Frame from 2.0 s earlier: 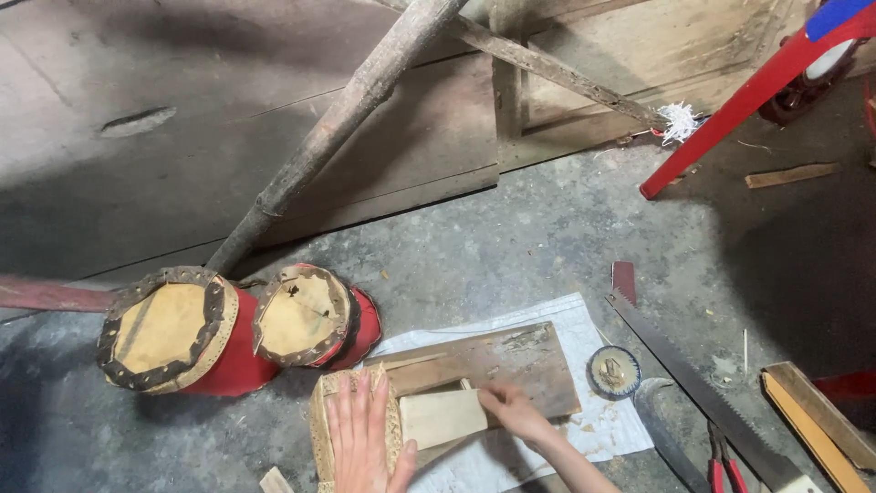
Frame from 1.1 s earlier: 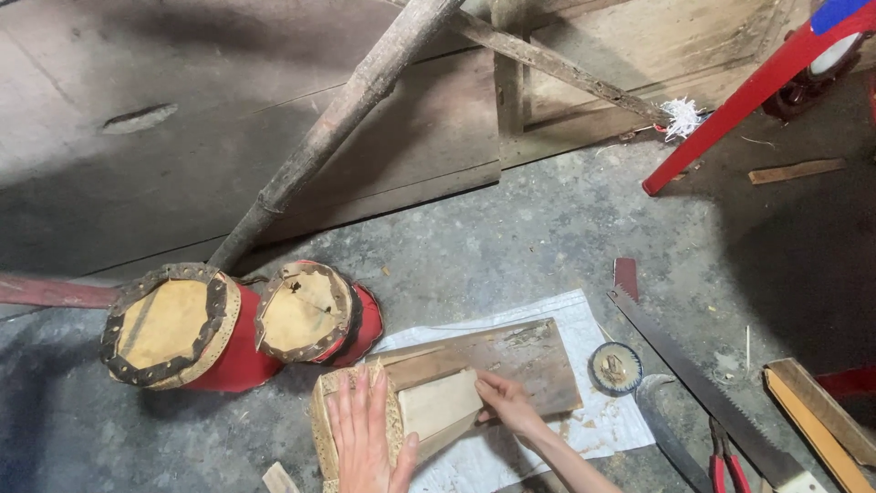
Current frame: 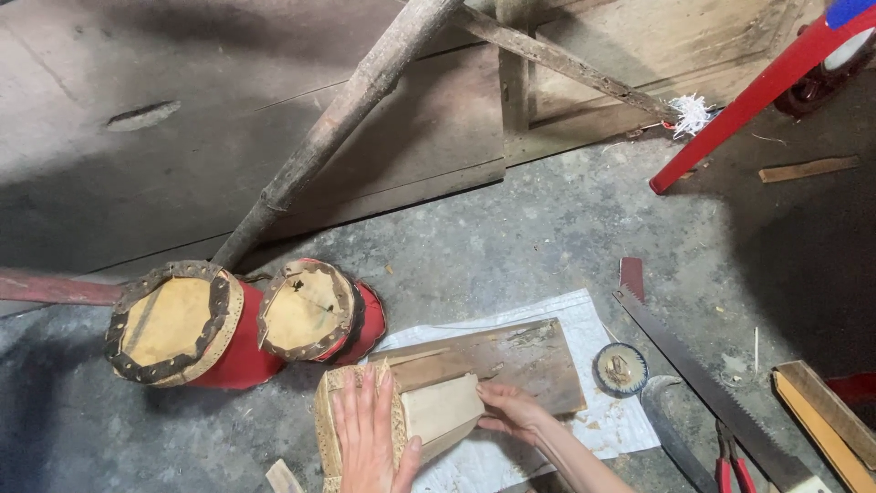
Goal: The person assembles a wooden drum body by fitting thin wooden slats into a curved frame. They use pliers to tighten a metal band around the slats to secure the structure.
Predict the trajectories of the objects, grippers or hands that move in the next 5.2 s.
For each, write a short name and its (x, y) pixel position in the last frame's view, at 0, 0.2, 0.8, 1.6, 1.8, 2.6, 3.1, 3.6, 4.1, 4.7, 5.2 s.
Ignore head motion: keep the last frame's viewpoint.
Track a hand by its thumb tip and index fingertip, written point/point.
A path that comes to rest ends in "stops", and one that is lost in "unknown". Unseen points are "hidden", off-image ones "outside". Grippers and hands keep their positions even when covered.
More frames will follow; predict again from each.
slatted wooden drum body: (394, 416) (393, 415) (393, 411) (393, 410) (393, 411) (384, 402) (384, 406) stops
pale wide wooden slat: (442, 407) (440, 405) (436, 400) (435, 399) (436, 400) (405, 398) (409, 404) (415, 405) (410, 411) stops
left hand: (419, 438)/(388, 377) (417, 437)/(386, 377) (409, 429)/(377, 371) (413, 428)/(380, 369) (414, 424)/(384, 367) (354, 423)/(330, 360) (353, 421)/(335, 363) (365, 428)/(349, 367) (358, 409)/(338, 373) stops
right hand: (480, 393)/(472, 393) (480, 394)/(470, 391) (479, 393)/(468, 386) (479, 399)/(464, 388) (478, 403)/(464, 390) (468, 404)/(452, 385) (468, 409)/(453, 393) (469, 408)/(454, 392) (467, 413)/(452, 398) (467, 403)/(449, 394) (465, 401)/(450, 391)

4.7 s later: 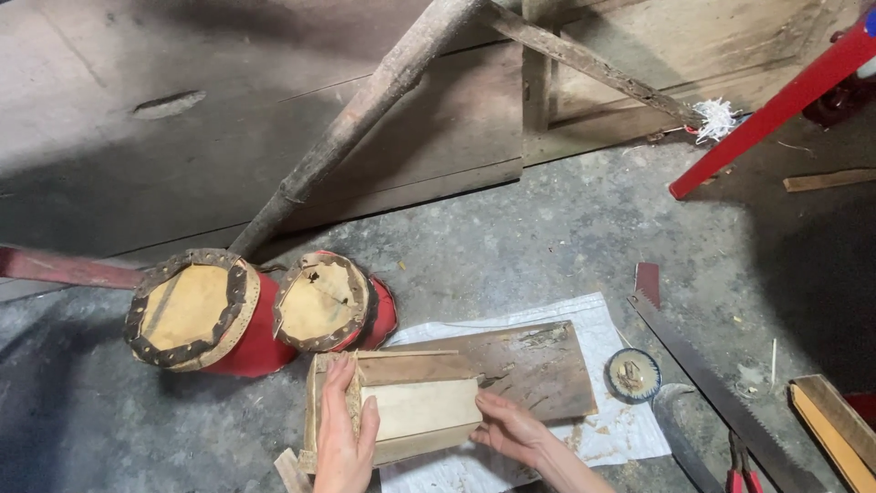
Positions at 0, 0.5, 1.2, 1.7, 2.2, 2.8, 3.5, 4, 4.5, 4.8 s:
slatted wooden drum body: (394, 405) (394, 406) (396, 403) (401, 414) (413, 409) (411, 406) stops
pale wide wooden slat: (422, 408) (423, 407) (427, 405) (449, 408) (467, 400) stops
left hand: (372, 405)/(353, 365) (375, 402)/(357, 362) (379, 397)/(363, 359) (328, 379)/(334, 357) (354, 390)/(363, 360) (335, 378)/(353, 353) (343, 367)/(360, 357) (356, 367)/(362, 355) stops
right hand: (478, 401)/(460, 391) (476, 400)/(461, 388) (479, 403)/(464, 396) (489, 396)/(474, 390) (496, 394)/(483, 386) stops

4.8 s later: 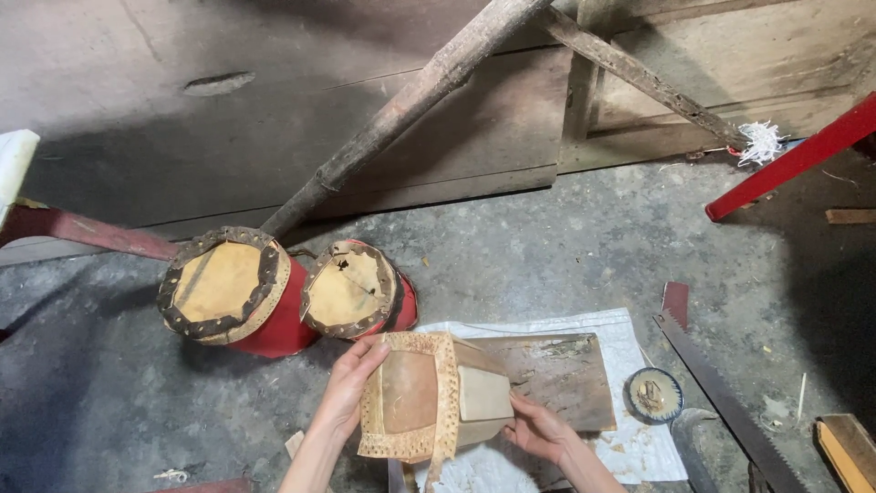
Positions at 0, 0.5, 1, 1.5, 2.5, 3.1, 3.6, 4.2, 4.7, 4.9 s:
slatted wooden drum body: (431, 394) (437, 393) (429, 389) (420, 389) (426, 387) (484, 369) (481, 368) (477, 368) (482, 360) (488, 351)
pale wide wooden slat: (485, 394) (483, 394) (477, 388) (447, 382) (434, 380) (487, 361) (482, 362) (485, 393) (488, 374) (492, 366)
left hand: (384, 350)/(391, 339) (440, 396)/(397, 326) (462, 398)/(413, 331) (412, 392)/(371, 335) (386, 394)/(357, 334) (424, 375)/(418, 326) (422, 378)/(413, 326) (438, 423)/(400, 335) (433, 394)/(404, 307) (435, 385)/(420, 303)
right hand: (510, 399)/(496, 391) (511, 397)/(497, 389) (507, 391)/(492, 383) (497, 385)/(486, 376) (498, 381)/(490, 368) (559, 360)/(562, 349) (554, 360)/(555, 352) (559, 380)/(546, 357) (561, 370)/(551, 347) (563, 365)/(554, 344)

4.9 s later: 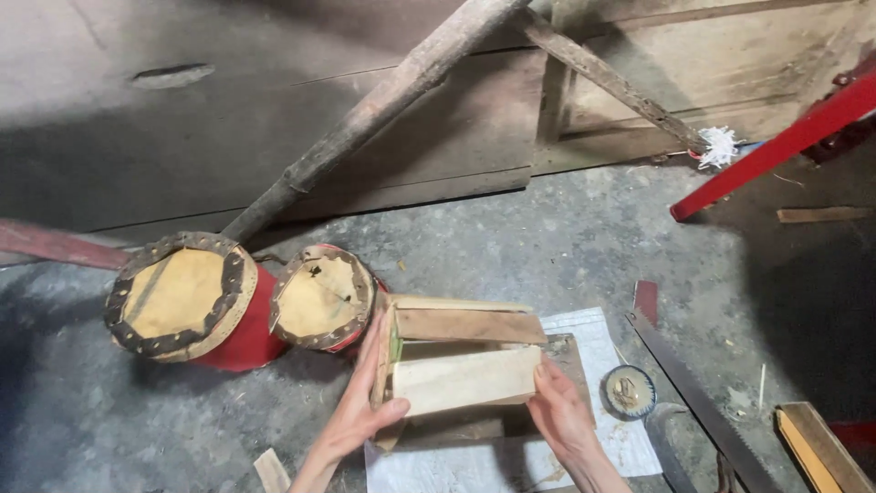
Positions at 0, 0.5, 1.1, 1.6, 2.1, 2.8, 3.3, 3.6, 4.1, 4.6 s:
slatted wooden drum body: (463, 364) (464, 376) (456, 380) (448, 385) (446, 386) (446, 384) (445, 385) (444, 385) (446, 383) (449, 375)
pale wide wooden slat: (467, 379) (468, 390) (457, 403) (451, 413) (449, 412) (447, 408) (443, 408) (442, 410) (423, 417) (456, 443)
left hand: (411, 405)/(392, 318) (412, 417)/(394, 338) (396, 423)/(387, 352) (387, 429)/(380, 358) (360, 400)/(356, 366) (380, 433)/(375, 422) (372, 424)/(367, 410) (370, 427)/(368, 415) (345, 431)/(354, 419) (387, 405)/(400, 384)
right hand: (536, 374)/(525, 352) (537, 381)/(524, 364) (526, 390)/(518, 373) (521, 395)/(512, 374) (517, 396)/(510, 374) (516, 394)/(511, 373) (515, 399)/(506, 378) (523, 395)/(508, 377) (529, 392)/(510, 375) (553, 380)/(521, 363)

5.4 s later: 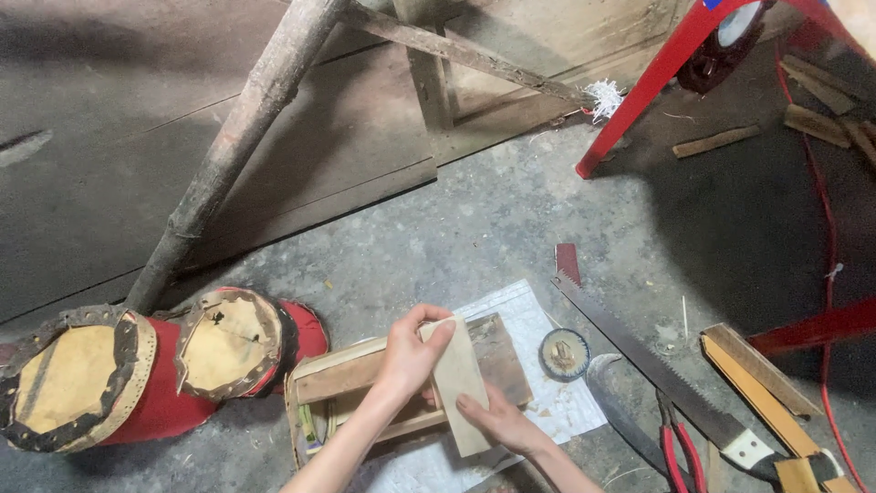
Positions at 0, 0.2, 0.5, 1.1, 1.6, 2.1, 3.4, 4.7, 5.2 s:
slatted wooden drum body: (367, 400) (367, 400) (382, 389) (372, 392) (371, 389) (370, 394) (380, 399) (377, 294) (363, 355)
pale wide wooden slat: (460, 385) (466, 386) (474, 388) (476, 387) (497, 372) stops
left hand: (448, 329)/(448, 320) (450, 330)/(445, 297) (344, 385)/(308, 337) (309, 383)/(288, 356) (310, 395)/(294, 357) (267, 391)/(276, 372) (284, 418)/(309, 408) (282, 341)/(286, 316) (272, 379)/(301, 359)
right hand: (459, 403)/(452, 381) (465, 401)/(457, 381) (469, 403)/(449, 387) (474, 403)/(472, 380) (499, 383)/(509, 357) (464, 350)/(448, 361) (430, 349)/(414, 363) (453, 325)/(430, 302) (404, 428)/(392, 396)

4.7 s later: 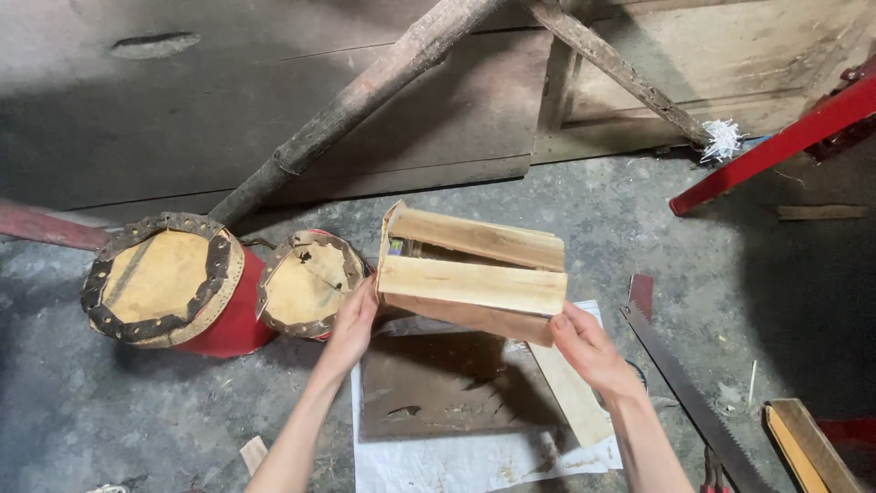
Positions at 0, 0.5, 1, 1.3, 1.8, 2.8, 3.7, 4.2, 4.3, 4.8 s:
slatted wooden drum body: (472, 274) (436, 330) (435, 367) (433, 374) (424, 383) (426, 357) (430, 348) stops
left hand: (373, 295)/(377, 273) (347, 330)/(372, 318) (347, 357)/(370, 348) (347, 362)/(356, 343) (346, 357)/(366, 345) (348, 344)/(365, 329) (345, 373)/(345, 359) (463, 432)/(485, 338) (457, 421)/(483, 340) (448, 408)/(486, 338)
right hand: (555, 323)/(532, 295) (480, 408)/(471, 375) (478, 456)/(467, 421) (485, 459)/(473, 430) (504, 453)/(506, 438) (491, 406)/(495, 386) (494, 398)/(499, 375) (493, 391)/(498, 370) (495, 392)/(498, 371) (590, 429)/(589, 414)

